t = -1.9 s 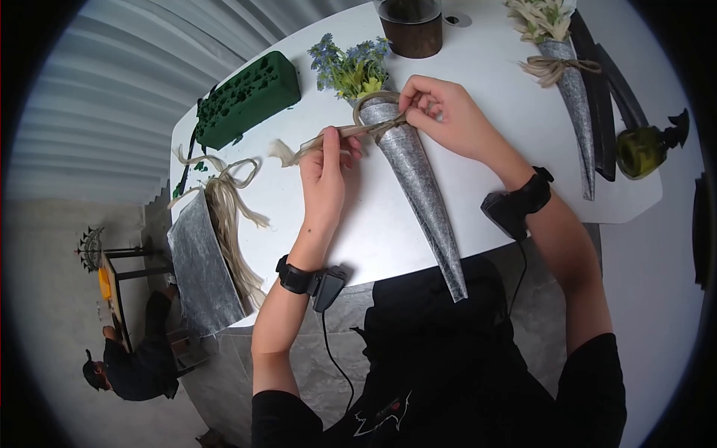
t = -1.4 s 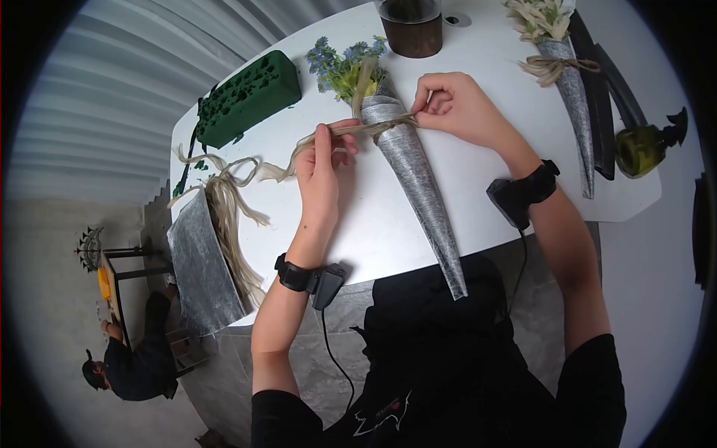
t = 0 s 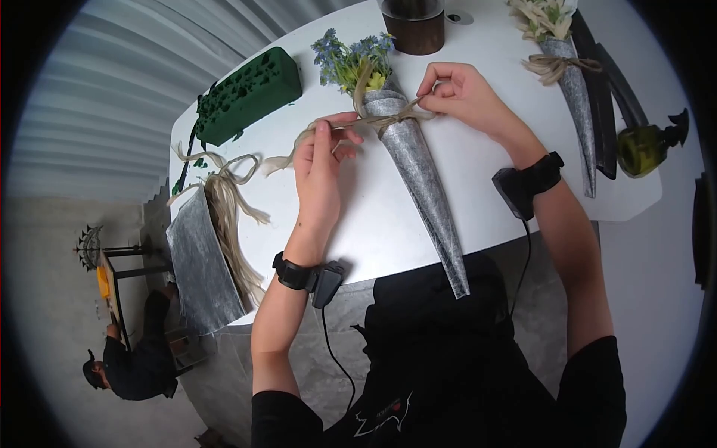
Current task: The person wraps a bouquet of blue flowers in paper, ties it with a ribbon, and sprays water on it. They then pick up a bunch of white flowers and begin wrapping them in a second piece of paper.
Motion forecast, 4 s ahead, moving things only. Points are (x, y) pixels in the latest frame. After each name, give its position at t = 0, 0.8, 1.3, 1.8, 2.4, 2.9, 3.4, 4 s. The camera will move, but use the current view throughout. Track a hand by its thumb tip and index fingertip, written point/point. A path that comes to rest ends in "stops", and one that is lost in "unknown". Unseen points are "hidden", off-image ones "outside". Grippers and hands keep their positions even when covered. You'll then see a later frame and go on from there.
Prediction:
blue flower bouquet in silver paper cone: (404, 148) (402, 149) (402, 148) (402, 147) (401, 150) (400, 163) (401, 167) (402, 173)
tan raffia ribbon: (384, 121) (381, 122) (383, 122) (382, 122) (380, 125) (384, 145) (380, 140) (379, 153)
left hand: (321, 121)/(355, 119) (306, 123)/(337, 131) (305, 123)/(333, 131) (318, 122)/(353, 126) (312, 122)/(336, 148) (329, 150)/(356, 173) (376, 149)/(397, 154) (401, 172)/(402, 171)
right hand: (424, 104)/(426, 100) (429, 113)/(435, 109) (431, 112)/(434, 108) (429, 108)/(430, 104) (428, 109)/(433, 107) (407, 105)/(406, 99) (400, 128)/(381, 112) (393, 165)/(375, 154)

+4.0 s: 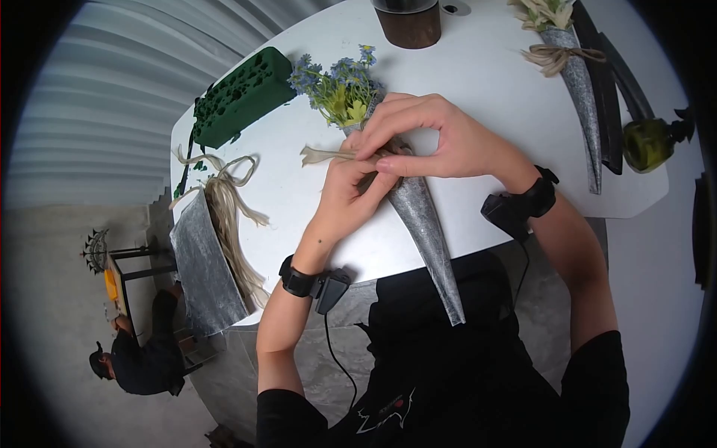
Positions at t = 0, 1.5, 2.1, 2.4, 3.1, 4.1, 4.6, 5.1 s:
left hand: (397, 173)/(398, 171) (366, 145)/(350, 127) (359, 145)/(351, 133) (362, 147)/(353, 137) (379, 157)/(373, 141) (372, 147)/(365, 133) (368, 147)/(357, 135) (372, 150)/(361, 137)
right hand: (386, 167)/(367, 156) (395, 98)/(376, 84) (387, 153)/(366, 142) (390, 149)/(367, 135) (393, 145)/(369, 128) (388, 165)/(388, 151) (387, 155)/(376, 136) (388, 162)/(373, 135)

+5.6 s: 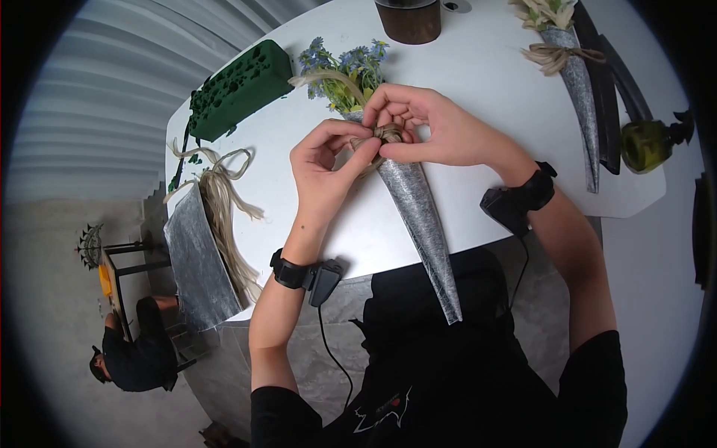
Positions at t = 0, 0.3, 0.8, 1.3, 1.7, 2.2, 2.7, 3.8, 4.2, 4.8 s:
blue flower bouquet in silver paper cone: (401, 171) (398, 168) (398, 169) (400, 168) (402, 168) (402, 168) (402, 168) (404, 169) (402, 169) (388, 158)
left hand: (377, 146)/(367, 131) (373, 144)/(363, 131) (351, 137)/(345, 129) (349, 143)/(343, 135) (358, 149)/(345, 141) (352, 150)/(339, 144) (352, 153)/(338, 147) (347, 158)/(333, 152) (332, 135)/(339, 149) (334, 128)/(353, 140)
right hand: (386, 157)/(375, 132) (392, 146)/(369, 122) (413, 137)/(394, 124) (421, 135)/(423, 128) (434, 127)/(432, 122) (439, 128)/(438, 121) (447, 128)/(446, 122) (448, 130)/(454, 121) (424, 126)/(426, 122) (402, 128)/(407, 132)

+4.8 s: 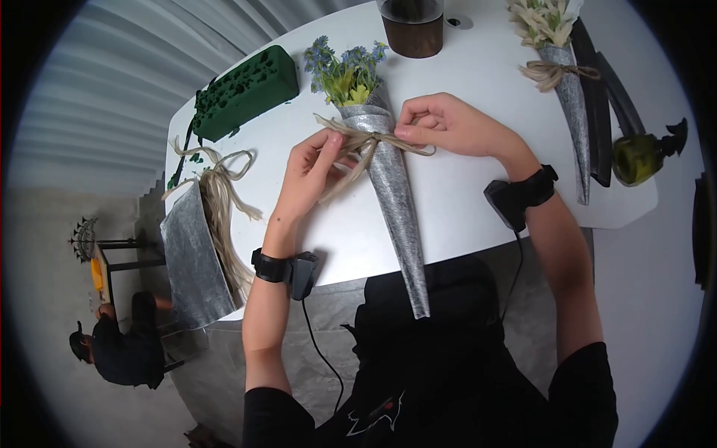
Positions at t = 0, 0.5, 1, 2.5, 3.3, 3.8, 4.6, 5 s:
blue flower bouquet in silver paper cone: (385, 166) (357, 144) (349, 135) (351, 128) (351, 129) (382, 152) (615, 115) (594, 77)
tan raffia ribbon: (374, 138) (334, 125) (322, 118) (340, 121) (341, 123) (376, 154) (620, 94) (588, 51)
cream flower bouquet in silver paper cone: (567, 86) (567, 86) (567, 86) (554, 76) (526, 78) stops
left hand: (336, 134)/(353, 147) (352, 151)/(334, 117) (331, 142)/(324, 111) (343, 152)/(327, 115) (343, 154)/(325, 115) (372, 189)/(353, 150) (387, 197)/(387, 182) (387, 192)/(389, 183)
right hand: (400, 137)/(405, 142) (399, 150)/(384, 133) (384, 144)/(372, 139) (558, 145)/(573, 117) (548, 139)/(554, 109) (406, 239)/(410, 202) (584, 202)/(599, 144) (601, 107)/(597, 89)

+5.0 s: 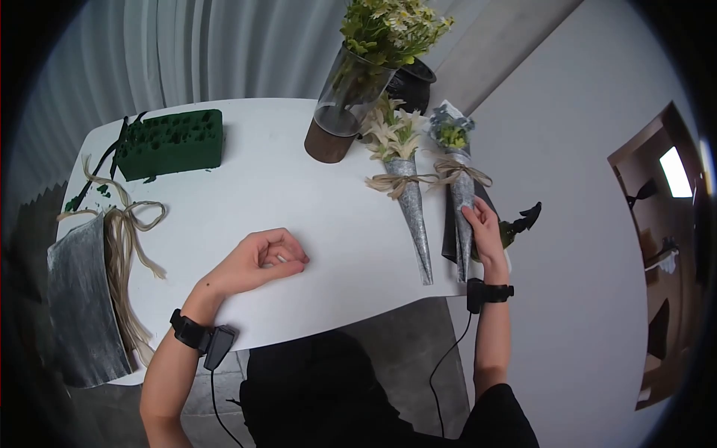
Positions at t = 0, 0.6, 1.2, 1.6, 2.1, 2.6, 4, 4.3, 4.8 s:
blue flower bouquet in silver paper cone: (460, 188) (436, 194) stops
tan raffia ribbon: (460, 169) (438, 178) stops
green spray bottle: (510, 230) (510, 230) (510, 230) (495, 237) (495, 236) (525, 226) (403, 160) (422, 170) (410, 190)
right hand: (462, 209)/(461, 196) (440, 216)/(448, 200) (527, 220)/(557, 217) (504, 217)/(542, 212) (511, 219)/(530, 208) (551, 208)/(566, 196) (393, 109)/(425, 49) (412, 127)/(436, 70) (400, 151)/(418, 119)

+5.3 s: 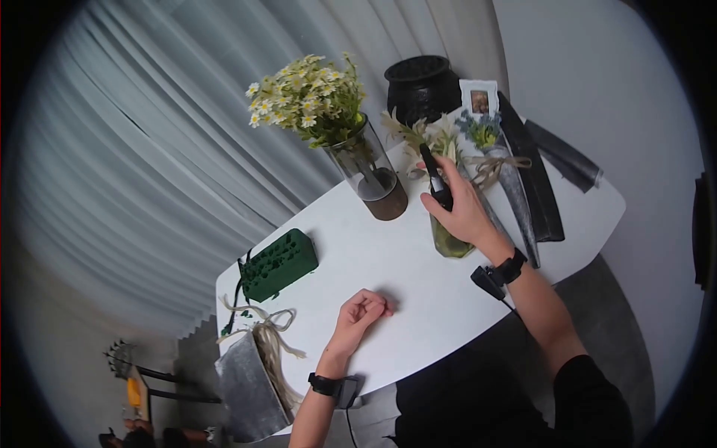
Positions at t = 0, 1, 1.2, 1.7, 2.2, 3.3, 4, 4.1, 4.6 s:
green spray bottle: (448, 222) (456, 210) (455, 210) (456, 211) (451, 215) (450, 216) (443, 222) (442, 226) (430, 228)
left hand: (383, 307)/(384, 307) (389, 157)/(339, 156) (389, 163)/(348, 151) (387, 178)/(361, 159) (399, 168)/(347, 180) (379, 198)/(367, 185) (356, 272)/(357, 272) (350, 271)/(351, 272) (354, 275)/(354, 273)
right hand: (426, 196)/(433, 157) (436, 205)/(445, 165) (436, 206)/(444, 165) (432, 204)/(443, 161) (432, 206)/(438, 162) (429, 202)/(437, 162) (428, 202)/(428, 167) (430, 198)/(429, 166) (413, 199)/(410, 169)

